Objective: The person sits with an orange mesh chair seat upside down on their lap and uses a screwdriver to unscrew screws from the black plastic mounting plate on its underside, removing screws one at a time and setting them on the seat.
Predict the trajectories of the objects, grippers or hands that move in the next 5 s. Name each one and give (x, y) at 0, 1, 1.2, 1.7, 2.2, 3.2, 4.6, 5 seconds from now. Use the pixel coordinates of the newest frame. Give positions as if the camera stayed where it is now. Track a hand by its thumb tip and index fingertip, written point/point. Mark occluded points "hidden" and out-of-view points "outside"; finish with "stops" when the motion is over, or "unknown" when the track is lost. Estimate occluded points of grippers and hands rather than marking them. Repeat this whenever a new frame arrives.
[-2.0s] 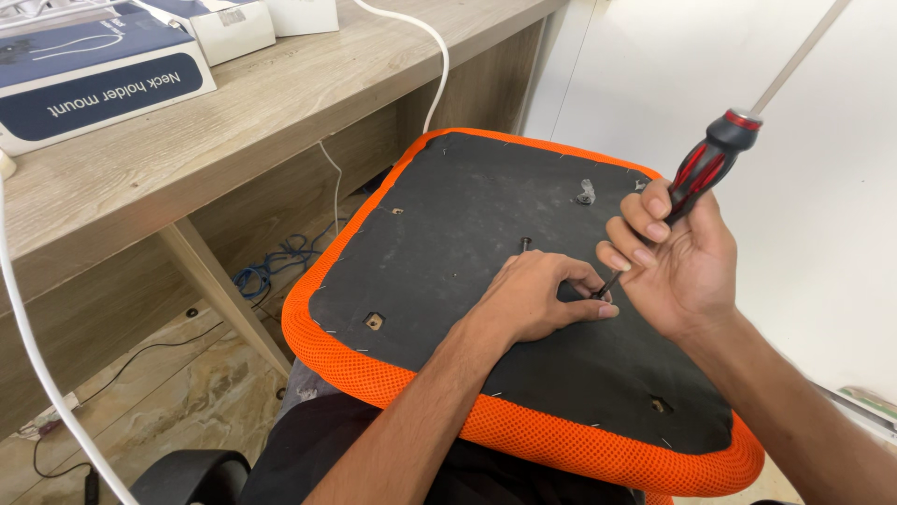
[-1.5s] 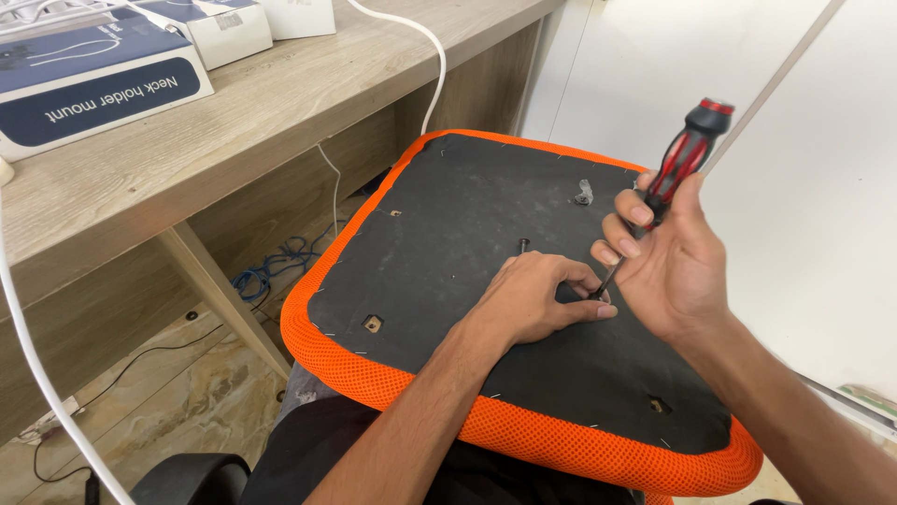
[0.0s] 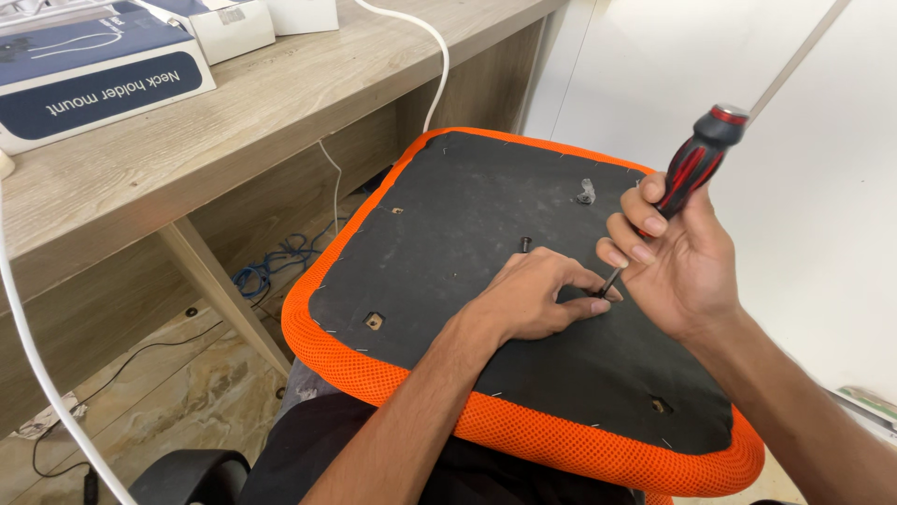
left hand: (607, 314)/(614, 301) (602, 312)/(607, 301) (607, 317)/(594, 296) (607, 322)/(605, 302) (614, 313)/(593, 294) (616, 311)/(589, 299) (606, 307)/(616, 299) (614, 309)/(592, 295)
right hand: (709, 165)/(656, 202) (704, 168)/(650, 205) (707, 178)/(650, 190) (706, 162)/(656, 204) (715, 172)/(652, 184) (710, 171)/(656, 185) (711, 161)/(656, 210) (720, 167)/(652, 198)

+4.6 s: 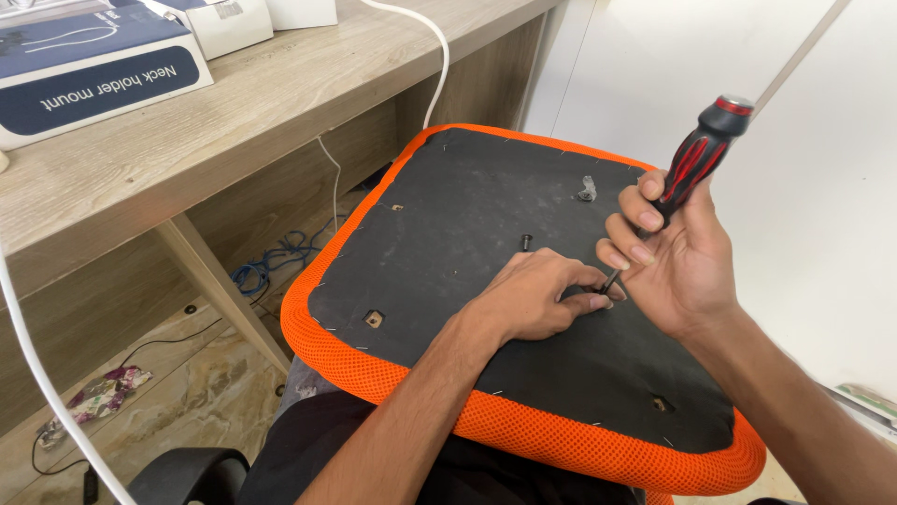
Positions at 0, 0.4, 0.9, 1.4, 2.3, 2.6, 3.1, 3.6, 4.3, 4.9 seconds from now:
left hand: (607, 307)/(617, 299) (615, 309)/(593, 294) (613, 314)/(603, 291) (606, 314)/(594, 293) (614, 308)/(597, 298) (619, 312)/(590, 297) (610, 306)/(600, 297) (611, 313)/(599, 302) (616, 314)/(596, 297) (611, 314)/(584, 295)
right hand: (713, 160)/(658, 209) (722, 166)/(654, 197) (719, 171)/(658, 186) (707, 160)/(652, 202) (719, 171)/(656, 186) (721, 174)/(659, 188) (727, 161)/(668, 210) (722, 170)/(659, 192) (718, 155)/(672, 204) (722, 170)/(660, 180)

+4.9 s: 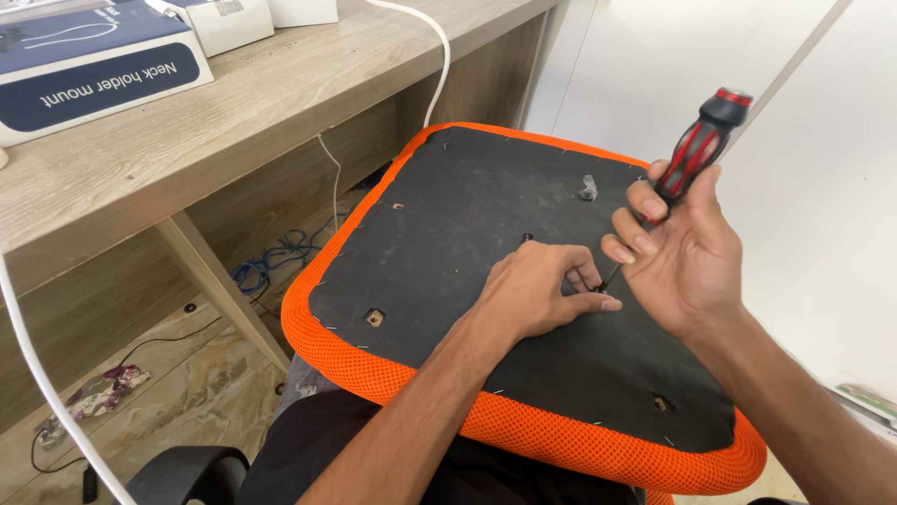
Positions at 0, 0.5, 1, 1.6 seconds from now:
left hand: (612, 313)/(584, 295) (614, 315)/(593, 298) (606, 307)/(615, 301) (606, 321)/(606, 303)
right hand: (723, 168)/(661, 178) (715, 163)/(658, 203) (722, 176)/(658, 191) (746, 171)/(667, 187)

